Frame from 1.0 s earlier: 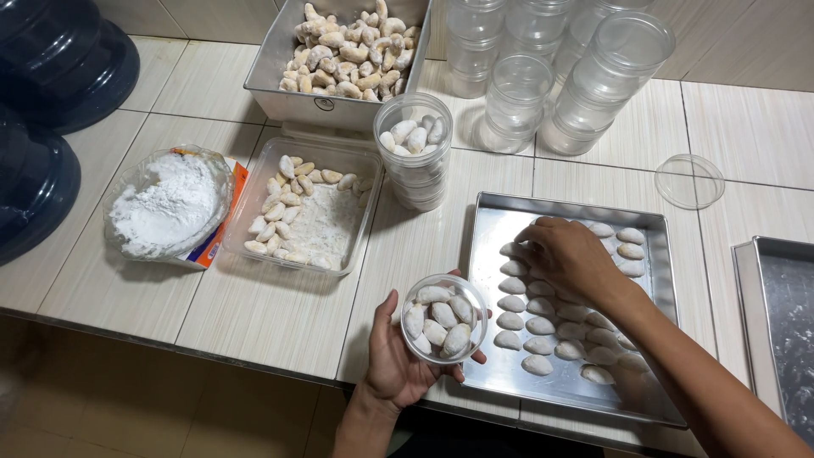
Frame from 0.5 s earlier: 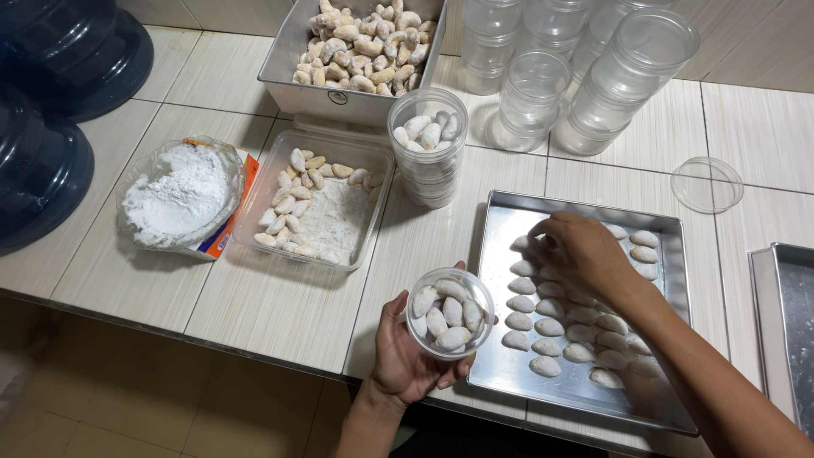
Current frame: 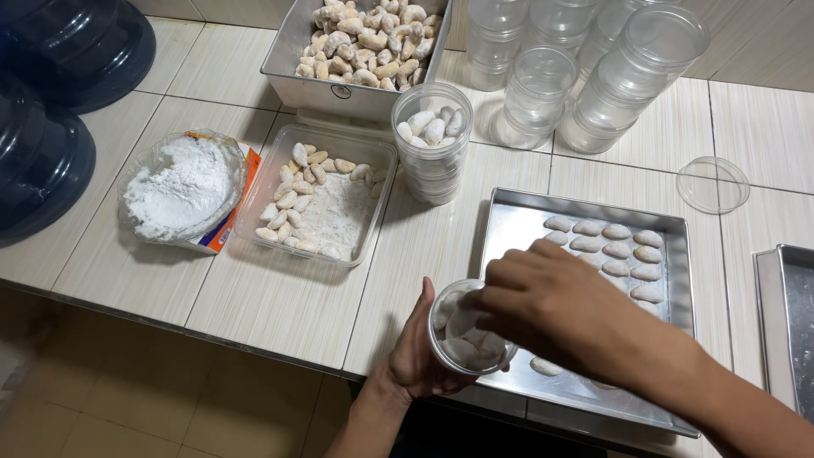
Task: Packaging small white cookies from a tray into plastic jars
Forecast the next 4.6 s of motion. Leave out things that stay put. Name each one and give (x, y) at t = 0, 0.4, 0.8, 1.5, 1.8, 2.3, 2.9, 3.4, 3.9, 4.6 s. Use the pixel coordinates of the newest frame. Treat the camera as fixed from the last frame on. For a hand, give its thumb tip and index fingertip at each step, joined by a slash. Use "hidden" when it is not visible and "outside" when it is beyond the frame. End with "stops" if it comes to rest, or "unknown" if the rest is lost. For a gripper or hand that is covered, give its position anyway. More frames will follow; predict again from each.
clear plastic jar of cookies: (471, 327) (472, 334) (473, 330) (456, 317) (454, 316) (464, 311) (469, 323) (447, 305) (452, 302) (458, 303)
small white cookie: (528, 266) (528, 266) (528, 266) (528, 266) (528, 264) (509, 278) (471, 292) (447, 301) (449, 297) (454, 300)
small white cookie: (525, 284) (525, 284) (525, 284) (525, 284) (525, 284) (525, 284) (525, 284) (525, 284) (525, 283) (500, 293)
left hand: (424, 280)/(497, 348) (429, 282)/(479, 348) (424, 284)/(486, 356) (402, 276)/(466, 256) (414, 288)/(465, 257) (421, 290)/(470, 266) (429, 292)/(489, 304) (394, 284)/(449, 253) (402, 284)/(454, 257) (410, 289)/(479, 307)
right hand: (475, 325)/(468, 308) (470, 326)/(475, 330) (465, 332)/(455, 312) (534, 266)/(529, 265) (545, 267)/(527, 264) (526, 281)/(511, 272) (485, 319)/(478, 319) (539, 273)/(529, 259) (540, 285)/(528, 282) (511, 303)/(501, 285)

